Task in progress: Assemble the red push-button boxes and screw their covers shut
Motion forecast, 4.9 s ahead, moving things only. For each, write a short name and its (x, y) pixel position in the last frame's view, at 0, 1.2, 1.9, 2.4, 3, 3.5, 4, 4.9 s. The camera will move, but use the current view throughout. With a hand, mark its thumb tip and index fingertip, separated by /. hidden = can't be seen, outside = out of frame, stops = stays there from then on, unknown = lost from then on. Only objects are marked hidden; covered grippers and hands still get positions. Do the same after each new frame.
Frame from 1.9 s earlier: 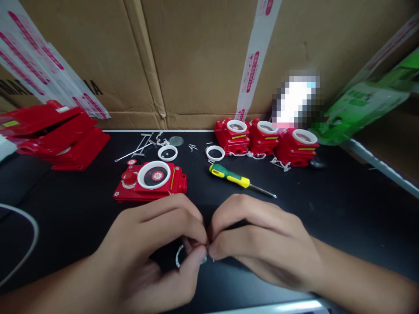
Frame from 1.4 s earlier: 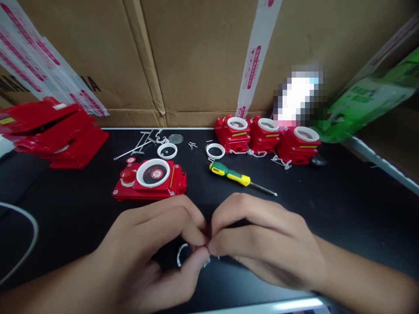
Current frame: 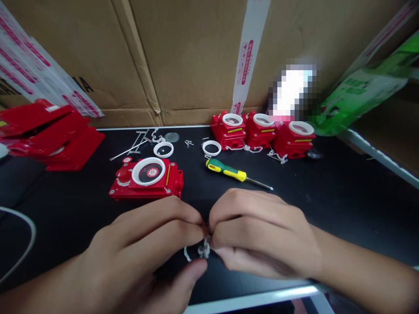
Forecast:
green and yellow screwdriver: (238, 174) (238, 174) (238, 174) (238, 174) (238, 174) (231, 175) (297, 159) (289, 179)
white knotted cord with screw: (202, 249) (204, 252) (203, 250) (200, 256) (197, 252) (190, 238) (181, 232) (185, 223)
left hand: (188, 239)/(202, 239) (174, 237)/(198, 238) (182, 245)/(210, 237) (200, 239)/(203, 247) (191, 231)/(198, 243) (191, 210)/(185, 218) (183, 209)/(181, 220) (185, 203)/(183, 209)
right hand: (210, 260)/(210, 247) (207, 253)/(211, 245) (207, 245)/(211, 247) (208, 255)/(212, 254) (208, 247)/(208, 239) (227, 178)/(223, 165) (307, 139)/(303, 145) (315, 166)/(303, 164)

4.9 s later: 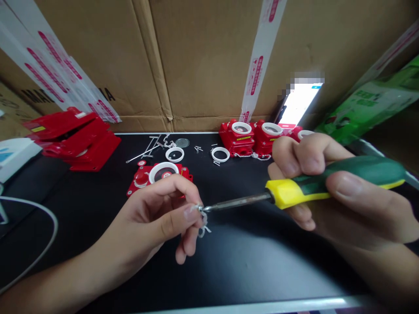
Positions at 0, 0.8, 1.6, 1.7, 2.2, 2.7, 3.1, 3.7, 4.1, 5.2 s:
green and yellow screwdriver: (301, 189) (280, 185) (256, 187) (255, 193) (249, 196) (246, 201) (254, 199) (254, 194) stops
white knotted cord with screw: (204, 224) (194, 208) (190, 204) (191, 204) (192, 209) (193, 209) (196, 211) stops
red push-button box with white ring: (160, 177) (160, 177) (160, 177) (160, 177) (160, 177) (160, 177) (174, 186) stops
left hand: (203, 206)/(201, 212) (190, 189)/(187, 193) (186, 186)/(184, 192) (188, 189)/(186, 197) (185, 194)/(192, 200) (183, 200)/(194, 197) (178, 201)/(188, 165) (188, 201)/(190, 171) (188, 200)/(191, 170) (183, 197)/(193, 168)
right hand: (325, 178)/(314, 176) (290, 197)/(295, 181) (264, 198)/(241, 180) (256, 201)/(235, 188) (249, 207)/(232, 198) (246, 207)/(229, 204) (256, 208)/(238, 203) (259, 206)/(239, 194) (256, 207)/(235, 193) (254, 206)/(237, 198)

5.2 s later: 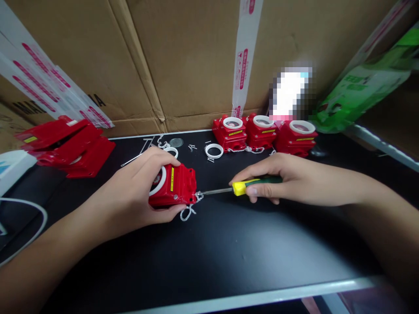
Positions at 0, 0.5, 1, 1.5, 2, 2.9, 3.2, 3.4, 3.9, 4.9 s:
green and yellow screwdriver: (242, 188) (240, 184) (240, 185) (240, 191) (237, 187) (235, 189) stops
right hand: (246, 199)/(231, 193) (242, 193)/(241, 180) (238, 198)/(239, 188) (239, 206)/(237, 188) (233, 181)/(231, 184) (235, 199)/(233, 186) (231, 191)/(228, 185) (229, 199)/(228, 188) (229, 187)/(228, 191) (233, 201)/(234, 190)

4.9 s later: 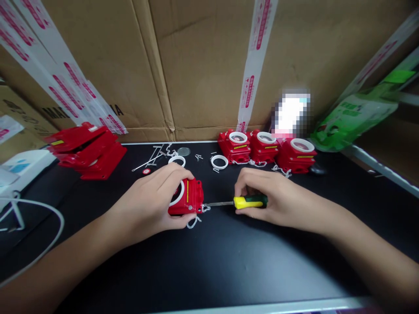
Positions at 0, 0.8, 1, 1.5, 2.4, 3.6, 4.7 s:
red push-button box with white ring: (183, 196) (184, 197) (183, 195) (183, 195) (182, 194) (182, 185) (184, 189)
left hand: (189, 207)/(192, 182) (190, 208)/(193, 182) (189, 207)/(192, 181) (190, 205)/(193, 179) (188, 204)/(191, 178) (187, 201)/(205, 195) (188, 206)/(198, 205)

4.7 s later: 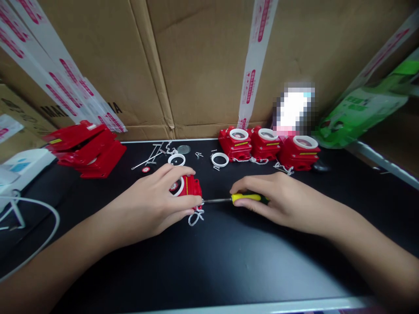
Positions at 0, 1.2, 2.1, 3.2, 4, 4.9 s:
green and yellow screwdriver: (237, 199) (246, 203) (248, 193) stops
white knotted cord with screw: (197, 215) (197, 218) (188, 200) hidden hidden (157, 277)
red push-button box with white ring: (183, 188) (185, 195) (160, 181) (141, 198) stops
left hand: (188, 205)/(198, 203) (190, 211)/(199, 210) (183, 203)/(183, 209) (193, 251)/(212, 252) unknown
right hand: (236, 204)/(233, 197) (247, 210)/(240, 202) (244, 198)/(248, 193) (167, 154)/(165, 146) unknown

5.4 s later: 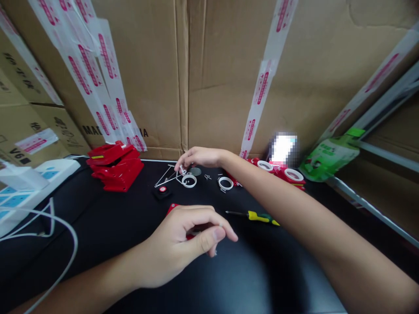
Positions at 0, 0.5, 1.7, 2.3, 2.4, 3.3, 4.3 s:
small metal T-shaped hammer: hidden (172, 170) (171, 175) (200, 164) (222, 172) (234, 213) (240, 230)
white tangled cord: (183, 173) (179, 177) (175, 182) stops
left hand: (226, 227)/(236, 242) (225, 228)/(234, 245) (222, 228)/(235, 243) (211, 227)/(213, 246) (210, 227)/(214, 245) (214, 234)/(237, 244) (230, 238)/(218, 269)
right hand: (184, 166)/(176, 173) (175, 168)/(175, 168) (175, 177)/(171, 171) (210, 160)/(204, 160) (228, 167)/(222, 167) (241, 216)/(232, 216) (233, 244)/(229, 242)

